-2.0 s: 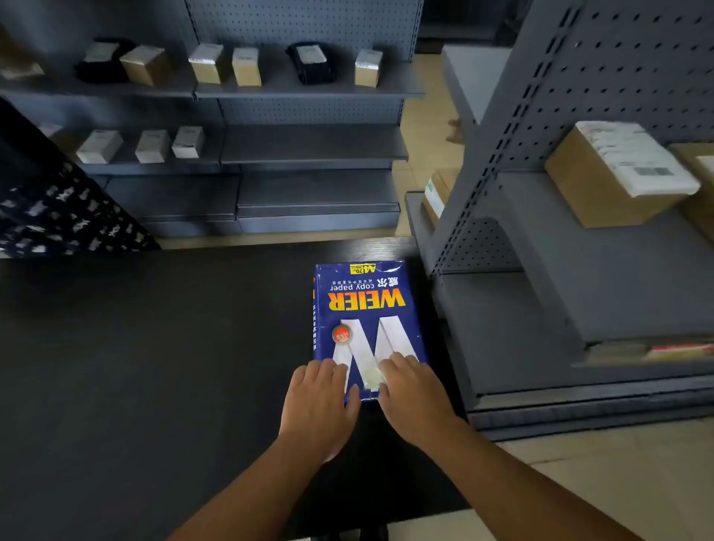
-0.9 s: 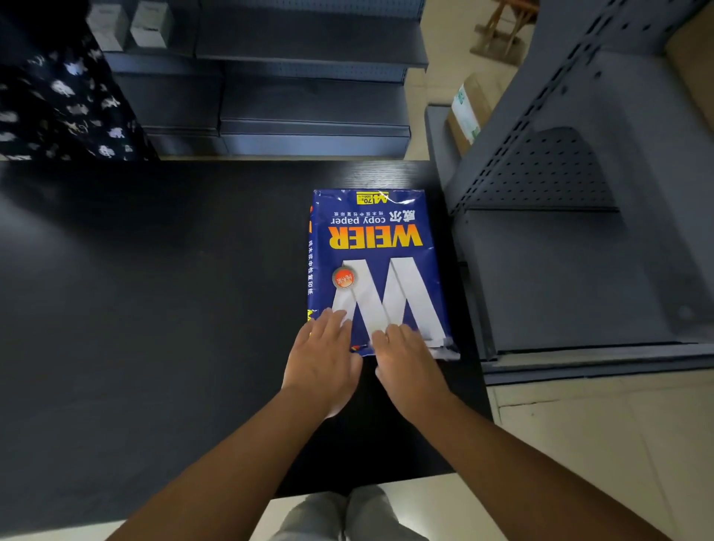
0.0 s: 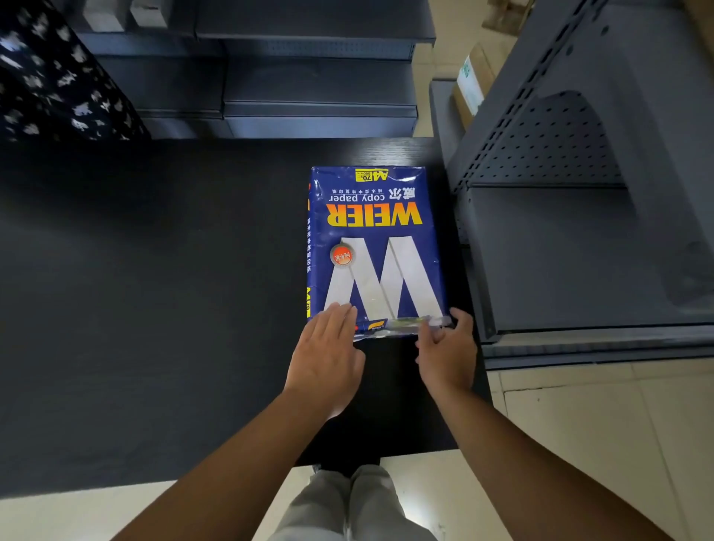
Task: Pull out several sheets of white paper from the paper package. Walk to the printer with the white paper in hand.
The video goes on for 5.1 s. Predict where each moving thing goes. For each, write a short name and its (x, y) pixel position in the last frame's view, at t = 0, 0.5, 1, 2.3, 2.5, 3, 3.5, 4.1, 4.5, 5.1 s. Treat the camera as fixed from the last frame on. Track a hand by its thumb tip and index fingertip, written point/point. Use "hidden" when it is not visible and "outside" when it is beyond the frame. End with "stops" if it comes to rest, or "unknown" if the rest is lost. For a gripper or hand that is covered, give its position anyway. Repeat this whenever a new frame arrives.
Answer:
stack of white paper sheets: hidden hidden hidden (384, 383) (382, 384) (380, 397) (396, 441) outside outside outside
left hand: (363, 342)/(356, 303) (364, 352)/(364, 312) (363, 357)/(364, 317) (320, 367)/(306, 340) (315, 362)/(302, 343) (324, 369)/(303, 336) (330, 436)/(327, 397) outside outside unknown
right hand: (421, 319)/(448, 308) (424, 323)/(440, 318) (429, 327)/(433, 322) (429, 358)/(433, 350) (431, 357)/(436, 338) (436, 370)/(435, 336) (460, 429)/(453, 386) outside/(323, 530) outside outside

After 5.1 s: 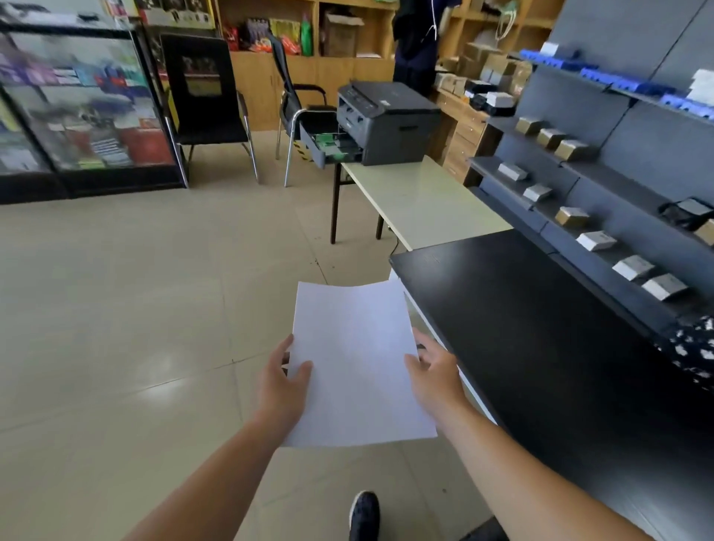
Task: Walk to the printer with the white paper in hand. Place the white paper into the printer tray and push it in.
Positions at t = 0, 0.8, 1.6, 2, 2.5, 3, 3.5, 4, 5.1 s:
stack of white paper sheets: (357, 364) (331, 243) (276, 170) (274, 148) (265, 126) (246, 108) (267, 100) (296, 101) (318, 129)
left hand: (308, 362)/(295, 335) (300, 235)/(287, 222) (247, 161)/(238, 155) (250, 138)/(241, 132) (242, 116)/(234, 111) (225, 99)/(219, 96) (250, 90)/(249, 85) (288, 100)/(295, 96) (313, 122)/(322, 122)
right hand: (416, 364)/(403, 330) (371, 233)/(366, 216) (304, 162)/(301, 151) (299, 139)/(297, 131) (285, 115)/(284, 109) (267, 102)/(266, 96) (288, 97)/(288, 91) (308, 109)/(311, 97) (326, 140)/(335, 138)

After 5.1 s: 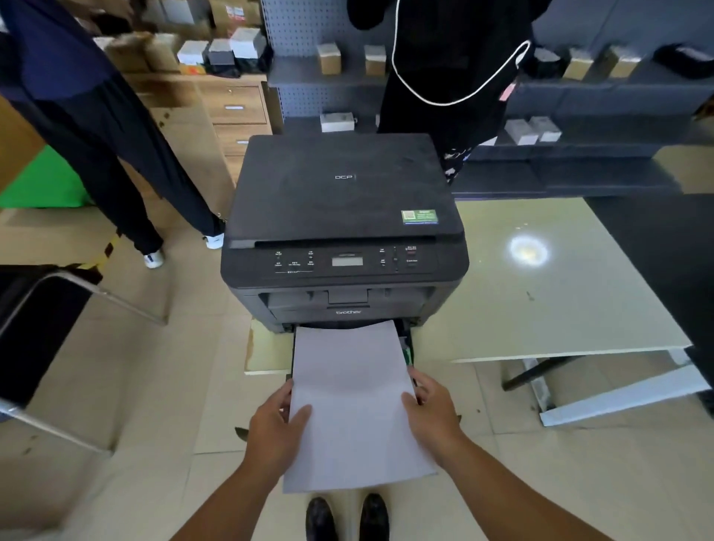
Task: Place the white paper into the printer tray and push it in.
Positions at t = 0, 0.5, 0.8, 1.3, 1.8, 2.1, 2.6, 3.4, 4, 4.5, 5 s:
stack of white paper sheets: (354, 405) (349, 375) (346, 373) (346, 346) stops
printer paper tray: (406, 355) (406, 355) (406, 355) (406, 355) (406, 355) (406, 355) (352, 376) (352, 376) (348, 374) (350, 380) (349, 344)
left hand: (306, 406)/(298, 376) (315, 387)/(307, 366) (315, 391)/(303, 370) (306, 376)/(301, 363) (293, 374)/(295, 366) (290, 370)/(290, 361) (295, 370)/(292, 360) (297, 366)/(297, 360) (324, 428)/(331, 418) (332, 480)/(337, 462) (333, 410)/(334, 379)
right hand: (407, 396)/(400, 367) (411, 385)/(408, 363) (409, 389)/(409, 364) (403, 354)/(409, 338) (400, 338)/(403, 330) (398, 338)/(408, 330) (409, 372)/(412, 378) (408, 371)/(408, 378) (375, 430)/(378, 436) (388, 482)/(382, 466) (380, 410)/(378, 385)

